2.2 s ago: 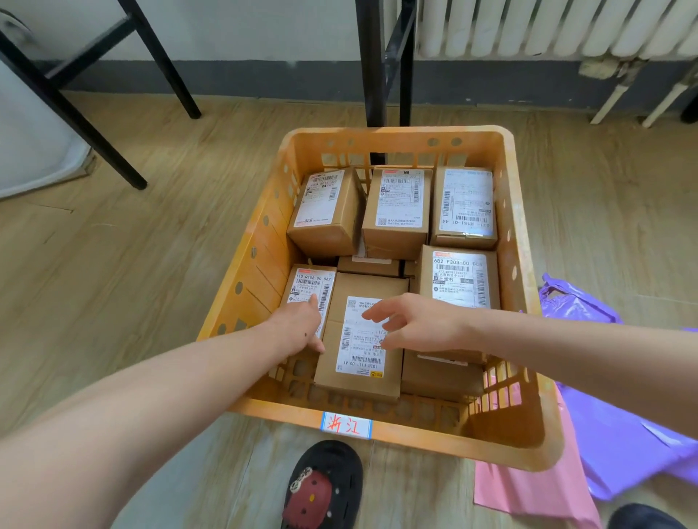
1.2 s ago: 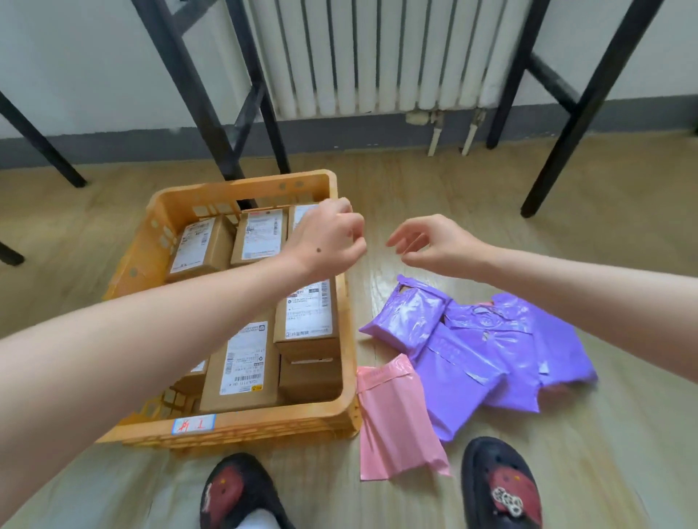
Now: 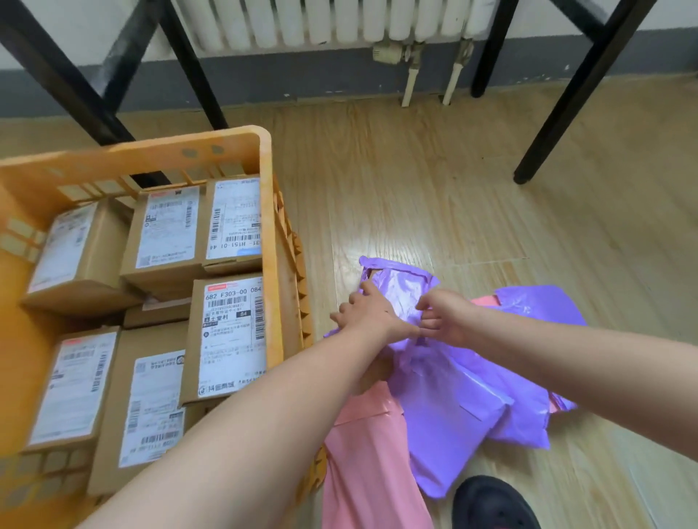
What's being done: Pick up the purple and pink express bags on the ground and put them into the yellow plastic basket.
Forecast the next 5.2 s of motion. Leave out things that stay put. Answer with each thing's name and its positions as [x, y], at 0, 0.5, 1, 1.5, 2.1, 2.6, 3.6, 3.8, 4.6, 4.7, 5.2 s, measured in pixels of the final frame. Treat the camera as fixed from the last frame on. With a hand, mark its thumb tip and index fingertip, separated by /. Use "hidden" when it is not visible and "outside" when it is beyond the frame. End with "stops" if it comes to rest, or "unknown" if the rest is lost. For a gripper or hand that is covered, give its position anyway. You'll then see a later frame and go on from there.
purple express bag: [389, 300] [401, 185] [88, 237] [52, 421] [137, 477] [181, 492] [235, 482] [225, 490] stops
left hand: [420, 331]/[357, 282] [407, 201]/[338, 179] outside/[84, 219] [13, 451]/[54, 371] [128, 495]/[148, 431] [161, 497]/[199, 461] [231, 492]/[207, 460] [200, 488]/[169, 456] [383, 263]/[372, 265] [407, 272]/[401, 271] [431, 327]/[431, 326]
right hand: [422, 313]/[429, 302] [442, 212]/[436, 185] [88, 265]/[174, 228] [77, 421]/[95, 353] [156, 471]/[169, 402] [232, 496]/[233, 428] [238, 435]/[240, 438] [201, 425]/[210, 418] [409, 286]/[405, 284] [437, 288]/[431, 288] [508, 328]/[495, 326]

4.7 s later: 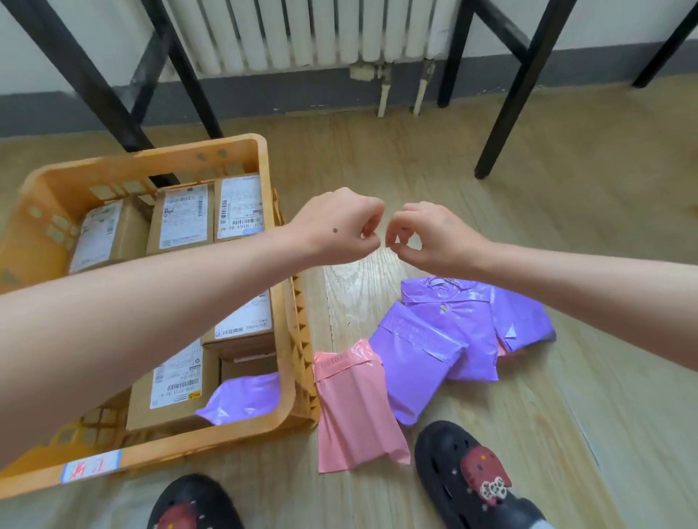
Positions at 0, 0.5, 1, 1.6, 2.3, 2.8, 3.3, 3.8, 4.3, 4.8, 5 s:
purple express bag: [414, 359] [414, 359] [413, 358] [416, 363] [408, 355] [359, 233] [339, 182] [238, 174] [120, 199] [77, 237] [97, 281]
left hand: [372, 231]/[366, 229] [396, 279]/[396, 278] [373, 308]/[371, 309] [376, 309]/[375, 309] [366, 307]/[365, 307] [349, 208]/[369, 250] [338, 209]/[330, 197] [233, 203]/[225, 184] [104, 188]/[77, 145] [59, 248]/[46, 263] [71, 291]/[59, 305]
right hand: [395, 244]/[391, 244] [457, 281]/[449, 281] [425, 349]/[432, 307] [416, 347]/[430, 331] [395, 330]/[407, 321] [374, 248]/[384, 238] [361, 202]/[382, 174] [292, 182]/[293, 190] [144, 188]/[156, 158] [136, 207]/[191, 149] [165, 252]/[184, 246]

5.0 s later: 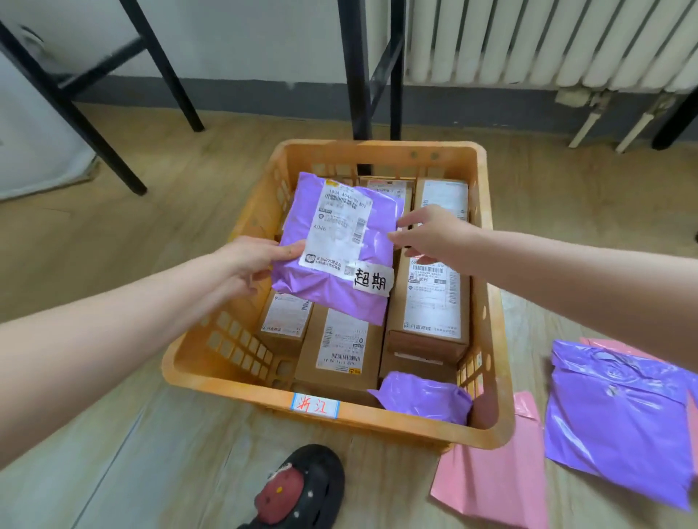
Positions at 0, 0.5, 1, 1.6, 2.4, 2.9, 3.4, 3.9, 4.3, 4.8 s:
purple express bag: [339, 245] [341, 308] [356, 296] stops
purple express bag: [619, 420] [619, 420] [619, 420] [619, 420] [619, 420] [621, 413] [668, 387] [620, 306] [545, 228] [436, 239]
pink express bag: [496, 469] [496, 469] [496, 469] [496, 469] [502, 463] [510, 455] [548, 406] stops
left hand: [311, 248]/[296, 256] [317, 309]/[304, 313] [362, 220]/[358, 203] [664, 350]/[645, 315] [544, 420]/[545, 396] [538, 402]/[531, 402] [637, 348]/[618, 339] [598, 291]/[593, 285] [517, 193]/[523, 195] [393, 207]/[388, 208]
right hand: [391, 236]/[397, 234] [384, 270]/[382, 247] [460, 231]/[440, 212] outside/[690, 342] [664, 419]/[673, 396] [670, 411]/[681, 402] [682, 356]/[697, 358] [597, 325]/[593, 306] [679, 287]/[689, 272] [501, 249]/[511, 242]

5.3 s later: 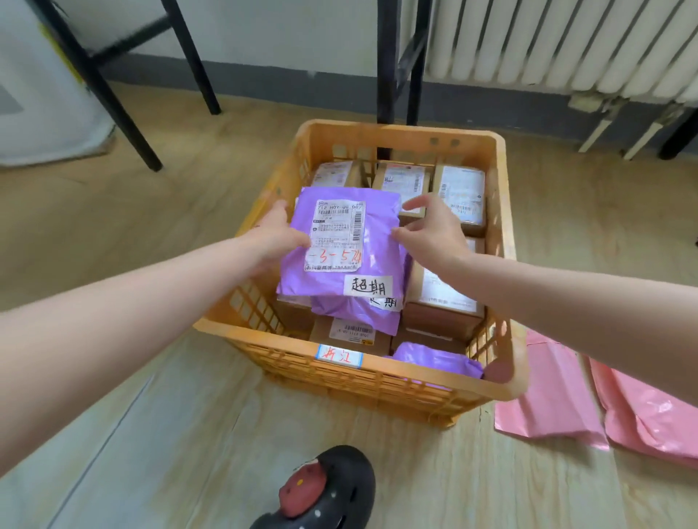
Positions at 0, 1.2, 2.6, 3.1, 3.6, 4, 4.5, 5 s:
purple express bag: [346, 244] [330, 266] stops
pink express bag: [551, 393] [551, 393] [547, 383] [565, 343] [626, 246] [562, 221] [430, 227] [353, 268]
left hand: [308, 243]/[292, 206] [377, 229]/[378, 234] [560, 311]/[556, 315] [585, 305]/[573, 307] [629, 230]/[590, 224] [502, 211]/[499, 211] [386, 218]/[377, 223] [312, 262]/[307, 276]
right hand: [396, 228]/[403, 208] [415, 248]/[406, 244] [547, 391]/[568, 377] [555, 326]/[563, 330] [621, 204]/[621, 214] [619, 181]/[652, 166] [474, 207]/[486, 197] [392, 243]/[398, 255]

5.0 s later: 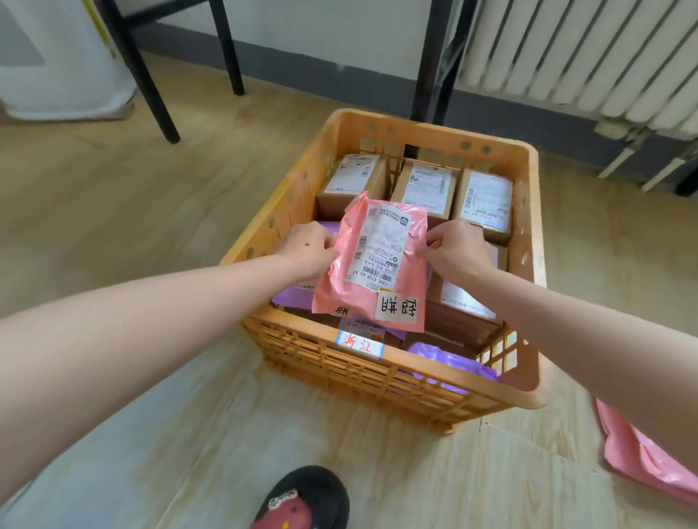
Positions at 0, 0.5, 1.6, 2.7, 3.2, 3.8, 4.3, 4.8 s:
pink express bag: [374, 260] [382, 287] [386, 295] stops
pink express bag: [658, 453] [658, 453] [658, 453] [657, 413] [667, 415] [692, 386] outside [580, 200]
left hand: [333, 249]/[327, 262] [384, 260]/[398, 245] [617, 256]/[593, 267] [636, 407]/[619, 418] [642, 400]/[630, 399] [662, 374]/[671, 382] outside [531, 195]/[477, 221]
right hand: [417, 239]/[421, 252] [386, 302]/[395, 258] [569, 283]/[570, 252] [638, 450]/[670, 446] [639, 449]/[671, 444] [648, 411]/[683, 405] outside [615, 194]/[624, 188]

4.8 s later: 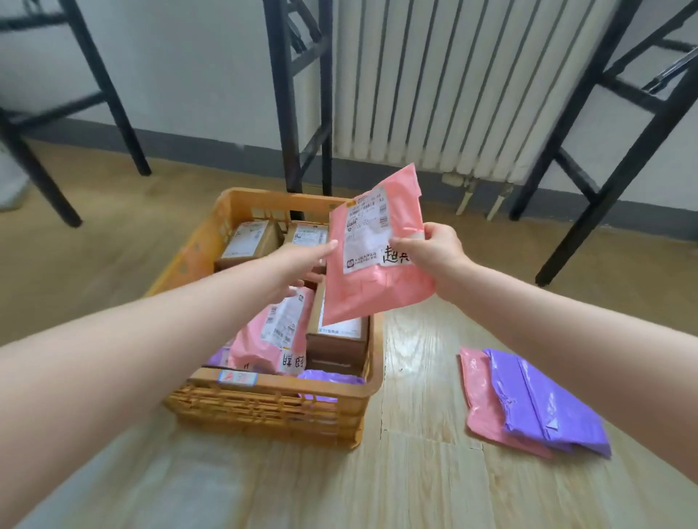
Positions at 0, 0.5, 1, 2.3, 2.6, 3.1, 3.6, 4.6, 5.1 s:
pink express bag: [376, 245] [255, 280] [226, 306] [234, 326] [232, 321] [230, 294] [230, 294] hidden hidden
purple express bag: [565, 409] [565, 409] [565, 409] [565, 409] [565, 409] [565, 409] [565, 409] [560, 394] [570, 394]
left hand: [341, 247]/[322, 267] [202, 294]/[214, 281] [221, 307]/[222, 268] [253, 360]/[267, 298] [252, 356]/[262, 297] [311, 274]/[305, 269] [451, 278]/[444, 283] [470, 336]/[466, 341] [462, 333]/[459, 337]
right hand: [388, 240]/[396, 235] [297, 279]/[299, 290] [258, 301]/[271, 310] [240, 329]/[265, 289] [247, 324]/[266, 285] [312, 290]/[315, 273] [460, 303]/[460, 293] [524, 400]/[530, 400] [552, 401]/[547, 397]

